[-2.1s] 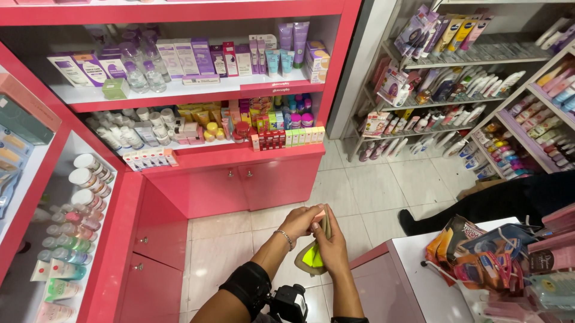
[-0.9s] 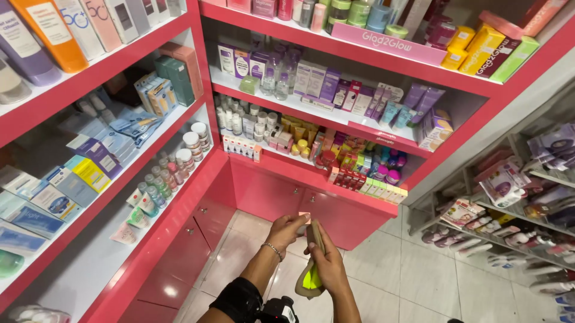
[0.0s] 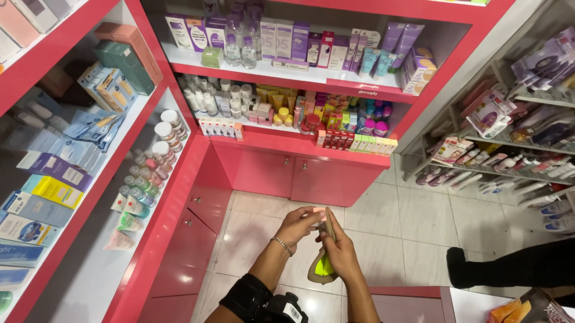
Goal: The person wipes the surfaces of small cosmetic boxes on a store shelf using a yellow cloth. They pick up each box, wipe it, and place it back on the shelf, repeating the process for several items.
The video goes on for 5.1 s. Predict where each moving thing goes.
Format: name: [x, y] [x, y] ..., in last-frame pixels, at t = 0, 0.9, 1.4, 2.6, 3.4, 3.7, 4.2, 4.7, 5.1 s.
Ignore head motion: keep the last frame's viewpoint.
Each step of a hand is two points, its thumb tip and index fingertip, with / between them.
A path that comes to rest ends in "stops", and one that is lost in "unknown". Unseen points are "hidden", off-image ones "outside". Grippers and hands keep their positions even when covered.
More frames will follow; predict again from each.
yellow cloth with grey-brown edge: [324, 258] [325, 258] [330, 259] [332, 263] [335, 264] [336, 270] [345, 269] [357, 257] [359, 243]
small peach cosmetic box: [319, 213] [324, 214] [320, 205] [324, 213] [325, 215] [329, 221] [343, 224] [345, 210] [348, 197]
left hand: [320, 213]/[316, 211] [327, 215]/[324, 212] [324, 206]/[322, 211] [326, 212]/[325, 211] [325, 218]/[326, 217] [330, 220]/[330, 221] [346, 223]/[345, 222] [345, 210]/[349, 211] [348, 198]/[347, 187]
right hand: [324, 234]/[329, 208] [324, 236]/[331, 209] [328, 236]/[334, 209] [330, 235]/[334, 209] [335, 238]/[341, 212] [336, 242]/[344, 216] [345, 240]/[357, 217] [353, 223]/[362, 207] [351, 206]/[351, 203]

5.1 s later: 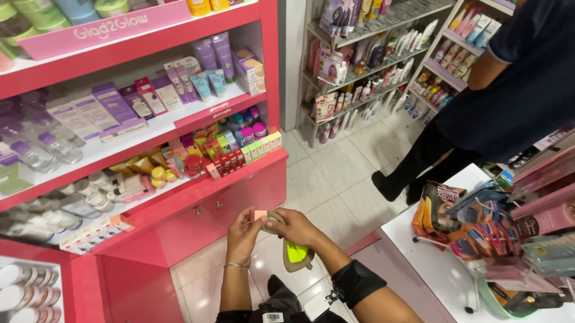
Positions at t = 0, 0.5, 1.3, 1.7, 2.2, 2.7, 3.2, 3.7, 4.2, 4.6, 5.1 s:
yellow cloth with grey-brown edge: [296, 249] [284, 219] [281, 204] [301, 180] [313, 175] [318, 178] [314, 175] [283, 189] [267, 215] [282, 230] [280, 230]
small peach cosmetic box: [261, 216] [252, 182] [231, 166] [216, 170] [206, 183] [212, 184] [211, 188] [207, 184] stops
small peach cosmetic box: [121, 223] [121, 223] [121, 223] [121, 223] [121, 223] [121, 223] [121, 223] [121, 223] [121, 223] [117, 239] [109, 235]
left hand: [262, 217]/[256, 206] [255, 193]/[254, 186] [240, 182]/[243, 180] [221, 186]/[224, 189] [209, 194]/[214, 198] [217, 193]/[215, 199] [215, 195]/[212, 201] [187, 230]/[190, 237] [158, 238]/[145, 251] [150, 241]/[142, 255] [151, 237]/[146, 251]
right hand: [267, 224]/[267, 220] [264, 192]/[265, 194] [259, 183]/[260, 184] [280, 160]/[280, 162] [293, 153]/[293, 157] [297, 158]/[297, 162] [293, 158]/[293, 162] [262, 171]/[261, 175] [249, 193]/[249, 196] [265, 205]/[266, 209] [263, 205]/[264, 210]

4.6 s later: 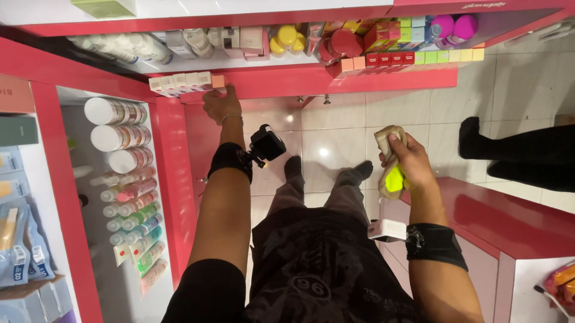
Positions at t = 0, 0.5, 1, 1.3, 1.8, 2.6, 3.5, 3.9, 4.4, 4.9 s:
yellow cloth with grey-brown edge: [393, 172] [391, 172] [397, 154] [413, 150] [428, 148] [420, 159] [434, 152] [401, 124] [388, 126] [416, 155]
small peach cosmetic box: [218, 83] [228, 90] [346, 76] [408, 99] [450, 108] [434, 127] [458, 115] [446, 122] [432, 129] [417, 128]
left hand: [231, 83]/[217, 93] [240, 87]/[230, 99] [339, 80]/[333, 76] [390, 98]/[375, 90] [412, 102]/[405, 88] [389, 108]/[383, 99] [408, 100]/[406, 90] [402, 103]/[399, 96] [390, 106]/[384, 99] [375, 111]/[374, 106]
right hand: [392, 135]/[387, 137] [391, 134]/[384, 136] [413, 117]/[404, 113] [426, 109]/[417, 104] [432, 109]/[421, 100] [412, 117]/[396, 120] [429, 112]/[415, 122] [406, 111]/[392, 114] [391, 113]/[379, 118] [410, 117]/[391, 117]

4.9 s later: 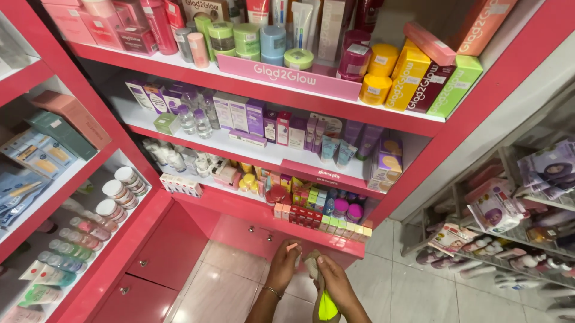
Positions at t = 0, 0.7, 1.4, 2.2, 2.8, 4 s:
yellow cloth with grey-brown edge: [324, 301] [317, 298] [307, 285] [295, 306] [300, 295] [310, 292]
small peach cosmetic box: [292, 248] [306, 256] [319, 242] [300, 254] [298, 249] [308, 256]
left hand: [297, 248]/[300, 246] [316, 258]/[305, 245] [318, 250]/[307, 243] [301, 259]/[296, 249] [298, 251]/[297, 253] [309, 258]/[308, 256]
right hand: [320, 260]/[310, 259] [310, 277]/[313, 248] [304, 262]/[317, 242] [296, 275]/[301, 259] [298, 265]/[305, 251] [315, 264]/[323, 250]

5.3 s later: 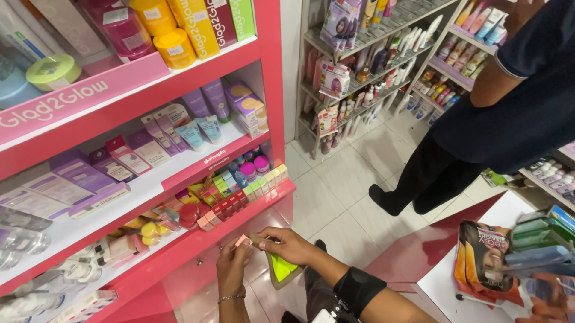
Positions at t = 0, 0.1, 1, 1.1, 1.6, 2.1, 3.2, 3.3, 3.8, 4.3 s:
yellow cloth with grey-brown edge: [282, 265] [280, 263] [287, 277] [284, 277] [275, 279] [275, 280] [272, 275] [274, 274] [272, 274] [265, 284]
small peach cosmetic box: [243, 241] [243, 240] [245, 245] [243, 246] [234, 250] [231, 251] [223, 242] [226, 245] [234, 249] [227, 258]
left hand: [245, 241]/[244, 237] [245, 243]/[244, 237] [248, 247]/[243, 239] [246, 248]/[242, 240] [234, 251]/[234, 245] [232, 250]/[234, 244] [224, 242]/[222, 243] [227, 242]/[226, 240] [239, 249]/[231, 247] [231, 256]/[219, 256]
right hand: [259, 244]/[254, 239] [258, 245]/[254, 240] [264, 254]/[259, 250] [259, 253]/[255, 249] [248, 258]/[246, 253] [250, 258]/[246, 253] [244, 263]/[239, 257] [247, 256]/[241, 253] [249, 257]/[244, 249] [241, 264]/[234, 259]

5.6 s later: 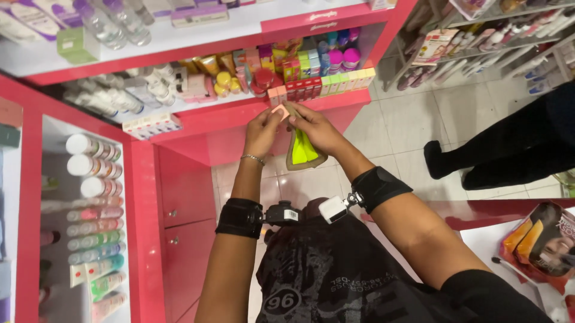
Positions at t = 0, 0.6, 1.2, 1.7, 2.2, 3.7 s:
yellow cloth with grey-brown edge: [304, 148] [304, 147] [301, 146] [303, 146] [303, 144] [320, 126]
small peach cosmetic box: [280, 113] [287, 107] [276, 104] [282, 104] [277, 105] [279, 97]
left hand: [281, 113]/[276, 108] [285, 105]/[288, 108] [276, 103]/[279, 101] [278, 102]/[282, 104] [277, 104]/[276, 103] [285, 94]/[281, 93]
right hand: [291, 118]/[285, 102] [295, 116]/[288, 101] [292, 117]/[284, 102] [294, 116]/[285, 105] [283, 120]/[281, 96] [299, 101]/[290, 88]

